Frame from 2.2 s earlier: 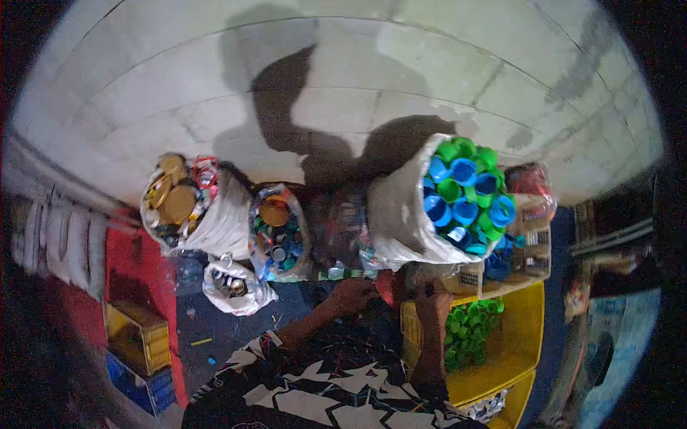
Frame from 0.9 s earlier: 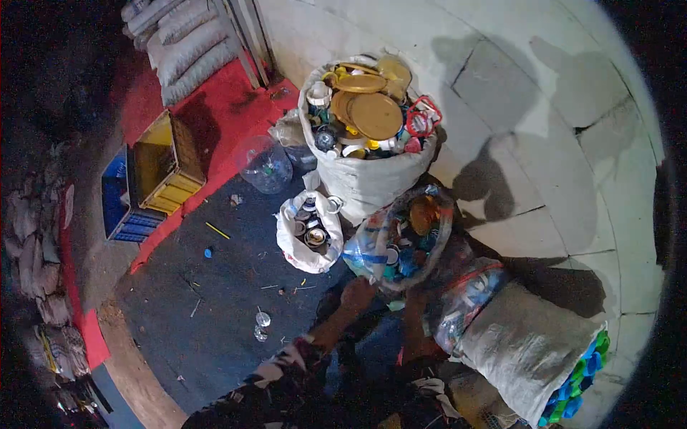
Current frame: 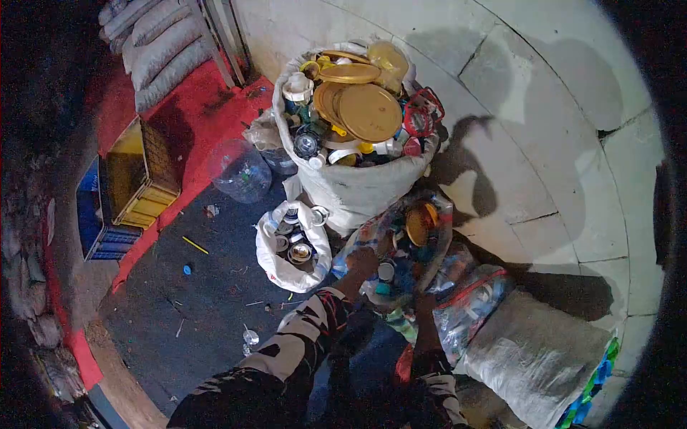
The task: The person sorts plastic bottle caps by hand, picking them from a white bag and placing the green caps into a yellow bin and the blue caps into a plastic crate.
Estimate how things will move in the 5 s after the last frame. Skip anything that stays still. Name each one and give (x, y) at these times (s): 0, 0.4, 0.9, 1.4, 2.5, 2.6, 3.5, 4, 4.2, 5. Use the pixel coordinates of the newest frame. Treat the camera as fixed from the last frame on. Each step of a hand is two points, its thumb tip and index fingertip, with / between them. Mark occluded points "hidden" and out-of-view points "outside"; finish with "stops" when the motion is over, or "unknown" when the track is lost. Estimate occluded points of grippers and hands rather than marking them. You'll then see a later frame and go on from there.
blue plastic cap: hidden hidden hidden (590, 351) (590, 351) (590, 351) (586, 358) (589, 366) (587, 378) outside
blue plastic cap: (583, 414) (583, 414) (583, 414) (583, 414) (583, 414) (583, 414) (583, 414) (581, 417) hidden outside
left hand: (372, 256)/(366, 255) (361, 246)/(357, 250) (350, 248)/(347, 241) (293, 338)/(294, 327) (537, 367)/(530, 362) (574, 398)/(566, 396) (595, 393)/(602, 384) unknown
right hand: (414, 294)/(424, 288) (416, 301)/(426, 296) (409, 323)/(417, 319) (379, 399)/(385, 399) outside outside unknown

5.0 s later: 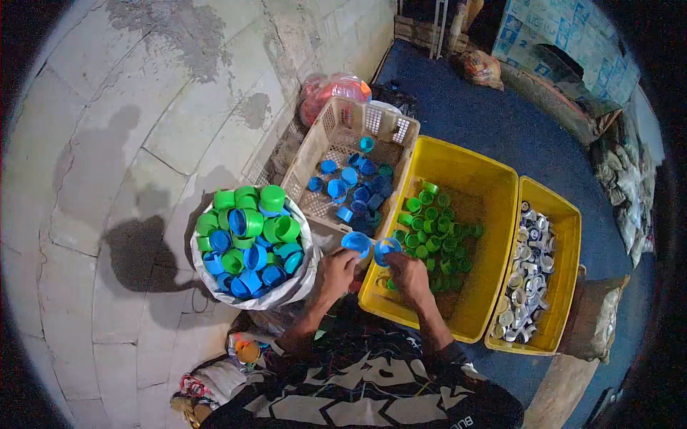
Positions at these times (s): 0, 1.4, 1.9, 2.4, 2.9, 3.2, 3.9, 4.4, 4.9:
green plastic cap: (283, 228) (283, 228) (286, 225) (258, 239) (362, 235) (427, 259) hidden hidden hidden
green plastic cap: (273, 198) (268, 205) (283, 191) (317, 203) (397, 258) (442, 274) hidden hidden hidden
left hand: (356, 260)/(358, 253) (258, 273)/(249, 269) (292, 243)/(282, 230) (247, 252)/(243, 246) (366, 258)/(363, 249) (425, 275)/(428, 269) (359, 284)/(347, 285) (258, 254)/(249, 256) (223, 274)/(217, 274)
right hand: (393, 268)/(388, 261) (277, 202)/(255, 192) (287, 205)/(271, 180) (310, 223)/(317, 203) (395, 276)/(398, 266) (439, 290)/(444, 279) (402, 277)/(404, 267) (305, 271)/(300, 257) (266, 234)/(260, 213)

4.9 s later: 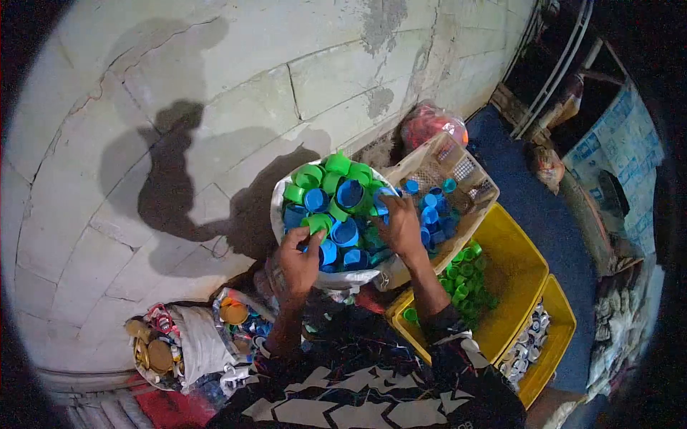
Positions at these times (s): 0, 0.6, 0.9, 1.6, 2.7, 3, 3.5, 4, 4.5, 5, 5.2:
bunch of green caps: (318, 224) (318, 223) (325, 216) (302, 180) (350, 200) (427, 271) (463, 285) hidden hidden hidden hidden
green cap with loose ring: hidden hidden (361, 203) (373, 201) (398, 218) (460, 290) (501, 318) hidden hidden hidden hidden
left hand: (320, 234)/(310, 231) (322, 235)/(326, 224) (346, 209)/(332, 210) (324, 202)/(316, 199) (365, 220)/(362, 213) (441, 283)/(445, 277) (483, 304)/(489, 301) (456, 313)/(459, 298) (427, 300)/(424, 288) (331, 264)/(327, 252) (311, 252)/(308, 243)
right hand: (377, 218)/(383, 197) (355, 215)/(364, 181) (357, 219)/(359, 189) (366, 224)/(379, 190) (399, 245)/(399, 228) (452, 305)/(453, 299) (488, 329)/(495, 322) (467, 338)/(474, 332) (455, 287)/(457, 281) (385, 223)/(388, 212) (360, 200)/(363, 188)

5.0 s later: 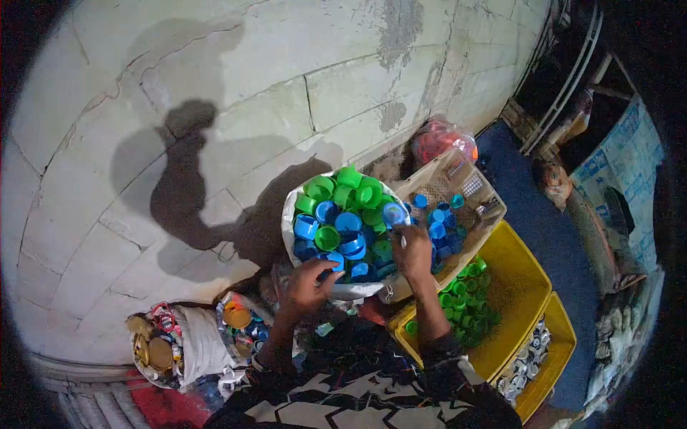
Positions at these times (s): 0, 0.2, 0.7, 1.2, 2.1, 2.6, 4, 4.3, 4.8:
green plastic cap: (305, 204) (305, 204) (306, 204) (305, 201) (446, 325) hidden hidden hidden hidden
green plastic cap: (372, 217) (370, 212) (376, 205) (381, 227) (462, 344) hidden hidden hidden hidden
blue plastic cap: hidden hidden hidden hidden hidden hidden (311, 252) (329, 244) (395, 220)
blue plastic cap: hidden hidden hidden hidden hidden hidden (353, 248) (360, 261) (397, 261)
left hand: (339, 275)/(336, 264) (321, 263)/(318, 254) (300, 211)/(305, 196) (306, 210)/(305, 201) (445, 333)/(446, 330) (440, 327)/(438, 325) (320, 266)/(314, 260) (332, 261)/(327, 254) (398, 235)/(395, 229)
right hand: (393, 237)/(396, 227) (370, 214)/(374, 202) (375, 218)/(371, 207) (386, 250)/(382, 233) (455, 355)/(459, 350) (462, 329)/(466, 324) (366, 263)/(361, 254) (376, 268)/(370, 259) (413, 268)/(411, 267)

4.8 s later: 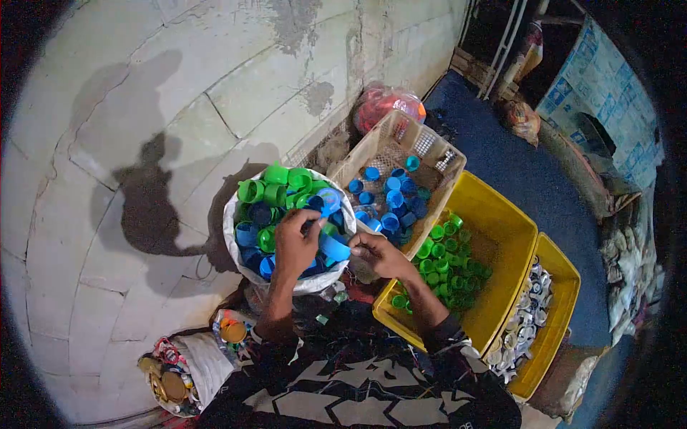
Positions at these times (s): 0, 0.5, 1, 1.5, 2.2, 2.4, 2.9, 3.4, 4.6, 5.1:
blue plastic cap: (316, 208) (299, 213) (382, 186) hidden hidden hidden hidden hidden hidden hidden
blue plastic cap: (334, 248) (342, 245) (418, 204) hidden hidden hidden hidden hidden hidden hidden
green plastic cap: (268, 239) (268, 239) (268, 239) (268, 239) (269, 238) (273, 236) (254, 235) (251, 241) (490, 255) hidden
green plastic cap: hidden hidden hidden hidden hidden hidden (288, 204) (276, 200) (496, 271) hidden
left hand: (323, 222)/(318, 217) (305, 225)/(301, 220) (382, 202)/(382, 194) (344, 202)/(343, 198) (267, 241)/(258, 236) (281, 244)/(272, 240) (253, 247)/(246, 246) (249, 252)/(244, 248) (484, 275)/(489, 265) (392, 256)/(389, 245)
right hand: (353, 251)/(352, 250) (359, 247)/(358, 249) (429, 217)/(429, 208) (416, 218)/(415, 205) (343, 234)/(341, 224) (327, 239)/(327, 228) (285, 204)/(292, 200) (278, 210)/(285, 202) (498, 279)/(500, 274) (419, 265)/(419, 253)

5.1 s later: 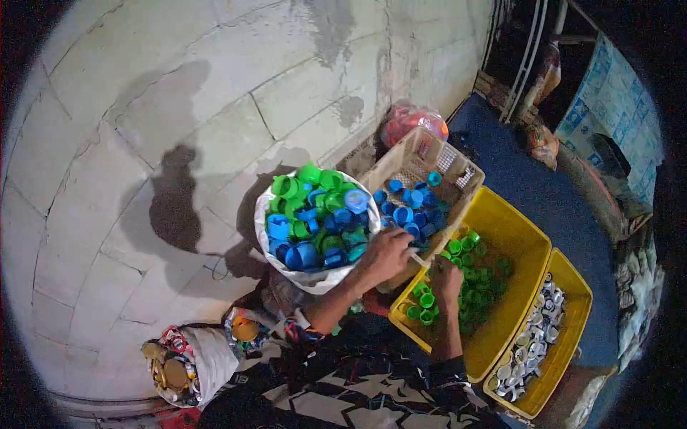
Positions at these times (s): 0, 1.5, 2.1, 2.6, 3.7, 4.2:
green plastic cap: (283, 187) (267, 198) (445, 300) hidden hidden hidden
green plastic cap: (309, 174) (305, 192) (454, 319) hidden hidden hidden
blue plastic cap: hidden hidden hidden hidden (307, 213) (287, 209)
left hand: (413, 251)/(410, 241) (275, 212)/(270, 202) (439, 310)/(442, 305) (446, 317)/(448, 309) (305, 217)/(306, 207) (287, 222)/(287, 217)
right hand: (436, 268)/(437, 256) (311, 207)/(312, 195) (445, 332)/(446, 328) (472, 332)/(482, 323) (340, 253)/(343, 244) (344, 233)/(347, 223)

